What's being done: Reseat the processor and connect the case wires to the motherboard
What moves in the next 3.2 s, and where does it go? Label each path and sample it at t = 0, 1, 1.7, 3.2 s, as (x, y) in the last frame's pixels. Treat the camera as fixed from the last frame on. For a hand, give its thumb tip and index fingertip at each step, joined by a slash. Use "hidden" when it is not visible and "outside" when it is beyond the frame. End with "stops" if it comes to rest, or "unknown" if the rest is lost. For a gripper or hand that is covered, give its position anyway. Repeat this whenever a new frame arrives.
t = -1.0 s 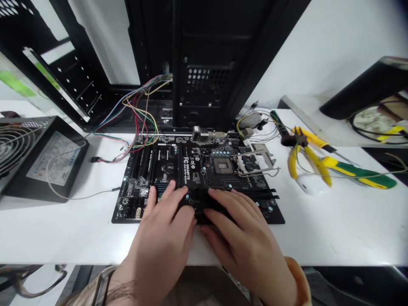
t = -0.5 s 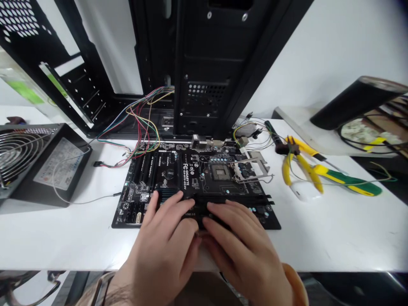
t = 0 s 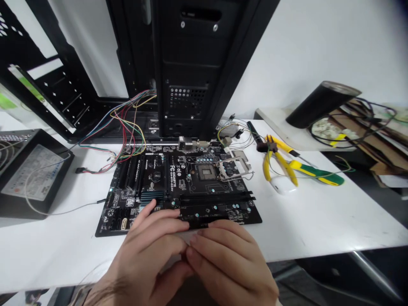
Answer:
left hand: (176, 252)/(188, 253) (115, 264)/(130, 261) (120, 248)/(131, 235) (122, 244)/(134, 231)

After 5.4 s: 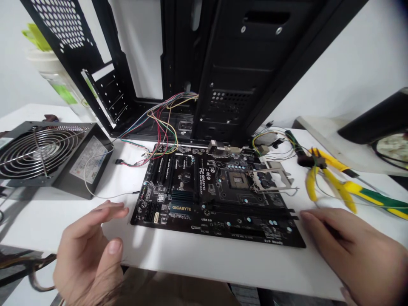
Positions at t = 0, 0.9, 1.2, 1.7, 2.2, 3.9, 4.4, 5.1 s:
right hand: (303, 217)/(302, 220) (304, 217)/(301, 218) (308, 217)/(302, 218) (311, 215)/(304, 219) (313, 215)/(305, 218) unknown

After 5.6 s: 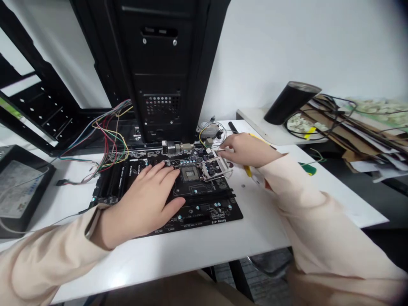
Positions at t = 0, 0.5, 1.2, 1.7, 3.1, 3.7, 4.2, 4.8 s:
square silver processor chip: (220, 154) (220, 155) (221, 152) (239, 145) (179, 185) (183, 195) (185, 198) (186, 191)
left hand: (182, 196)/(179, 172) (182, 198)/(183, 175) (182, 196)/(187, 178) (184, 196)/(183, 169) (181, 196)/(185, 167) (181, 201)/(180, 191) (179, 204)/(177, 201) (182, 199)/(184, 195)
right hand: (220, 152)/(223, 156) (223, 155)/(222, 156) (225, 158)/(223, 158) (238, 149)/(238, 146) (192, 185)/(185, 197) (190, 191)/(181, 197) (182, 202)/(188, 204) (195, 187)/(192, 196)

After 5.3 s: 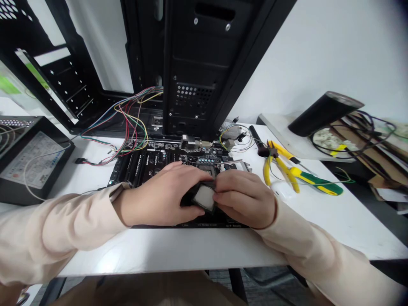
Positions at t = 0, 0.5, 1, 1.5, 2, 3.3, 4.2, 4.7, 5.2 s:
square silver processor chip: (205, 197) (203, 194) (202, 192) (204, 192) (203, 192) (203, 190) (203, 190) stops
left hand: (199, 207)/(212, 183) (199, 204)/(199, 188) (198, 202)/(196, 186) (201, 204)/(199, 185) (200, 205)/(196, 187) (199, 202)/(197, 184) (198, 200)/(199, 183) (195, 197)/(197, 179) (195, 197)/(197, 179)
right hand: (216, 191)/(216, 204) (221, 182)/(207, 183) (203, 205)/(199, 181) (207, 203)/(203, 184) (208, 200)/(204, 184) (211, 198)/(209, 184) (207, 198)/(204, 181) stops

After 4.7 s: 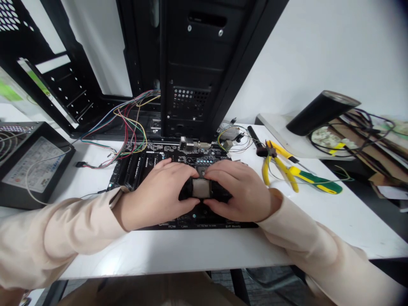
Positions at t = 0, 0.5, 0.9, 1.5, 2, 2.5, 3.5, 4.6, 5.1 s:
square silver processor chip: (201, 188) (201, 188) (201, 188) (201, 188) (203, 198) (200, 188) (203, 190) (205, 193) (223, 159)
left hand: (194, 198)/(196, 181) (194, 198)/(195, 181) (193, 198)/(195, 181) (195, 198)/(194, 182) (205, 211)/(199, 193) (195, 192)/(204, 184) (198, 203)/(200, 182) (194, 197)/(208, 177) (189, 203)/(201, 189)
right hand: (205, 196)/(203, 180) (206, 197)/(204, 180) (207, 196)/(204, 180) (204, 196)/(200, 176) (209, 201)/(201, 189) (210, 190)/(199, 184) (210, 192)/(213, 177) (211, 195)/(205, 167) (225, 163)/(228, 163)

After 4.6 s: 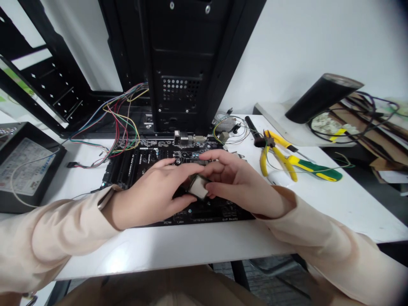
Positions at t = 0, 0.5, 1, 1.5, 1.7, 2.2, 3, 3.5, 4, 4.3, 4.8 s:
square silver processor chip: (199, 187) (217, 151) (205, 168) (204, 169) (204, 169) (204, 169) (204, 169) (204, 168) (203, 167) stops
left hand: (188, 192)/(201, 171) (184, 198)/(196, 184) (191, 199)/(196, 175) (192, 202)/(197, 168) (192, 203)/(197, 168) (194, 203)/(198, 168) (195, 203)/(197, 172) (195, 203)/(197, 172) (195, 202)/(195, 172) (195, 201)/(193, 175) (195, 202)/(194, 176)
right hand: (205, 189)/(198, 160) (219, 156)/(222, 155) (213, 163)/(204, 165) (213, 165)/(202, 166) (213, 165)/(203, 165) (214, 164)/(202, 166) (213, 163)/(201, 165) (213, 164)/(203, 164) (211, 164)/(202, 163) (208, 167)/(199, 164) (204, 170)/(199, 173)

